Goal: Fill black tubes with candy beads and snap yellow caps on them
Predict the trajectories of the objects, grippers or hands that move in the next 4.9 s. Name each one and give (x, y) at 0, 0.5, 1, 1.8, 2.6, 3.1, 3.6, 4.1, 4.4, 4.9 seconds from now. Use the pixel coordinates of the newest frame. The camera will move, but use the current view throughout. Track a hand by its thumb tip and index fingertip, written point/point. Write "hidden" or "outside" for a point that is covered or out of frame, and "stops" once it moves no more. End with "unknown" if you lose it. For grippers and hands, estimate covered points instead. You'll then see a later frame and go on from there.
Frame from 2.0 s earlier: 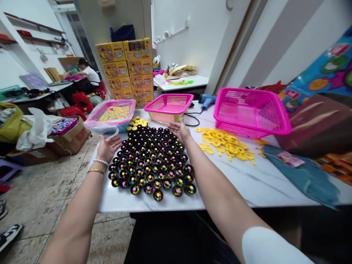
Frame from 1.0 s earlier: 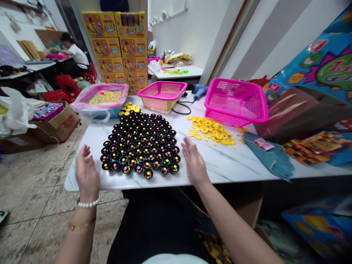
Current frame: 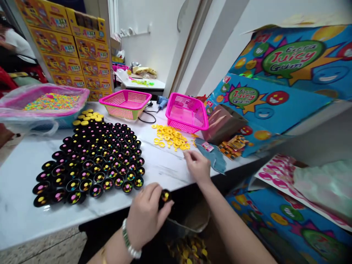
black candy tube: (165, 197) (170, 175) (169, 176) (169, 176) (168, 177) (171, 177) (172, 176) (168, 176) (170, 174) (169, 179)
yellow flip cap: hidden (177, 150) (175, 151) (174, 158) (171, 173) (173, 174) (173, 175) (174, 172) (174, 171) (173, 176)
left hand: (167, 202)/(165, 191) (174, 179)/(169, 167) (174, 178)/(170, 171) (174, 178)/(170, 171) (169, 181)/(170, 178) (173, 168)/(176, 174) (170, 171)/(176, 175) (175, 177)/(171, 170) (178, 176)/(173, 172) (173, 182)/(175, 177)
right hand: (184, 154)/(183, 156) (177, 152)/(177, 154) (178, 155)/(180, 156) (173, 161)/(173, 153) (172, 177)/(167, 172) (173, 177)/(167, 167) (172, 170)/(172, 172) (173, 169)/(173, 170) (175, 169)/(175, 170) (184, 177)/(176, 172)

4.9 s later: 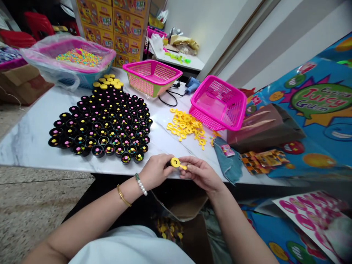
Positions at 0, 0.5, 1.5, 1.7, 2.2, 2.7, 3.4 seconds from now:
black candy tube: (171, 164) (176, 169) (178, 172) (175, 171) (174, 168) (170, 178) (171, 174)
yellow flip cap: (175, 163) (182, 166) (180, 166) (179, 165) (178, 166) (177, 170) (178, 165)
left hand: (173, 168)/(177, 164) (180, 172)/(179, 164) (178, 163)/(178, 174) (180, 162)/(177, 175) (179, 169)/(182, 160) (180, 175)/(178, 169) (175, 168)/(178, 163)
right hand: (186, 167)/(180, 160) (175, 171)/(175, 163) (175, 171)/(174, 163) (176, 170)/(174, 162) (192, 165)/(186, 161) (185, 163)/(180, 164) (181, 165)/(176, 158)

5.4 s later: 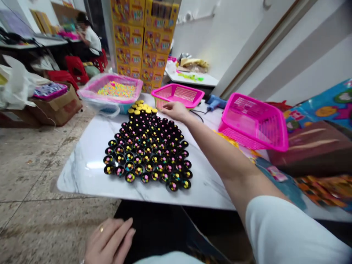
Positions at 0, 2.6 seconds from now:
right hand: (163, 112)/(164, 109) (159, 117)/(154, 115)

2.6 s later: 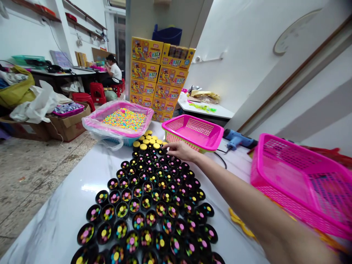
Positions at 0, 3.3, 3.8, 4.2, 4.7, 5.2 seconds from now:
black candy tube: (164, 152) (132, 120) (129, 123) (185, 188) outside outside
right hand: (167, 154)/(161, 150) (125, 121)/(125, 119) (127, 126)/(129, 121) (184, 197)/(176, 178) outside outside

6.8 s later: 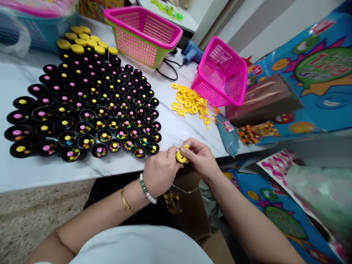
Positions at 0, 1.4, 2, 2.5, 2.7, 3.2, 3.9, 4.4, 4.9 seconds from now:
black candy tube: (179, 158) (176, 160) (173, 117) (163, 103) stops
yellow flip cap: (181, 156) (181, 159) (176, 111) (166, 98) stops
black candy tube: (153, 150) (153, 150) (153, 150) (153, 150) (153, 150) (158, 151) (168, 157) stops
yellow flip cap: hidden hidden hidden (182, 121) (181, 137) (186, 139) (180, 149) (179, 166) (174, 159)
left hand: (180, 162)/(177, 153) (177, 166)/(178, 153) (179, 167)/(173, 147) (157, 187)/(167, 181) (146, 175)/(151, 167) (148, 172)/(151, 161) (170, 163)/(167, 155) (170, 163)/(170, 156) (172, 162)/(169, 161)
right hand: (180, 150)/(184, 151) (179, 157)/(179, 155) (172, 115)/(171, 108) (181, 122)/(181, 118) (179, 138)/(176, 133) (161, 154)/(166, 150) (175, 165)/(177, 145) (180, 164)/(181, 160) (172, 153)/(178, 154)

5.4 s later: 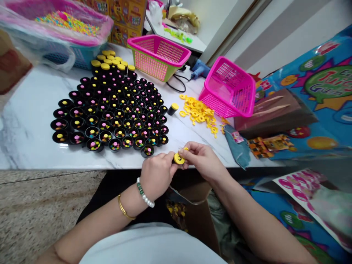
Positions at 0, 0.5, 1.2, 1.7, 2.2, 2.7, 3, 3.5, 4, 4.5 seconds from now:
black candy tube: (177, 160) (176, 158) (175, 158) (178, 160) (177, 160) (184, 127) (176, 119) stops
yellow flip cap: (179, 158) (178, 158) (178, 156) (181, 158) (179, 158) (189, 123) (179, 115) stops
black candy tube: (148, 150) (148, 150) (148, 150) (148, 150) (148, 150) (148, 150) (148, 150) (148, 150) (168, 159) (178, 159)
yellow flip cap: hidden hidden hidden hidden hidden hidden hidden (187, 148) (188, 153) (182, 157)
left hand: (175, 163)/(173, 160) (176, 162)/(172, 162) (182, 156)/(178, 160) (179, 164)/(177, 156) (177, 163)/(172, 157) (153, 171)/(154, 164) (148, 162)/(146, 153) (151, 160)/(147, 152) (167, 163)/(168, 148) (178, 164)/(177, 158)
right hand: (176, 151)/(183, 155) (179, 153)/(185, 157) (177, 151)/(184, 156) (190, 145)/(185, 155) (175, 154)/(177, 157) (180, 127)/(184, 128) (185, 120)/(189, 112) (179, 169)/(185, 151) (193, 152)/(189, 153) (181, 153)/(183, 154)

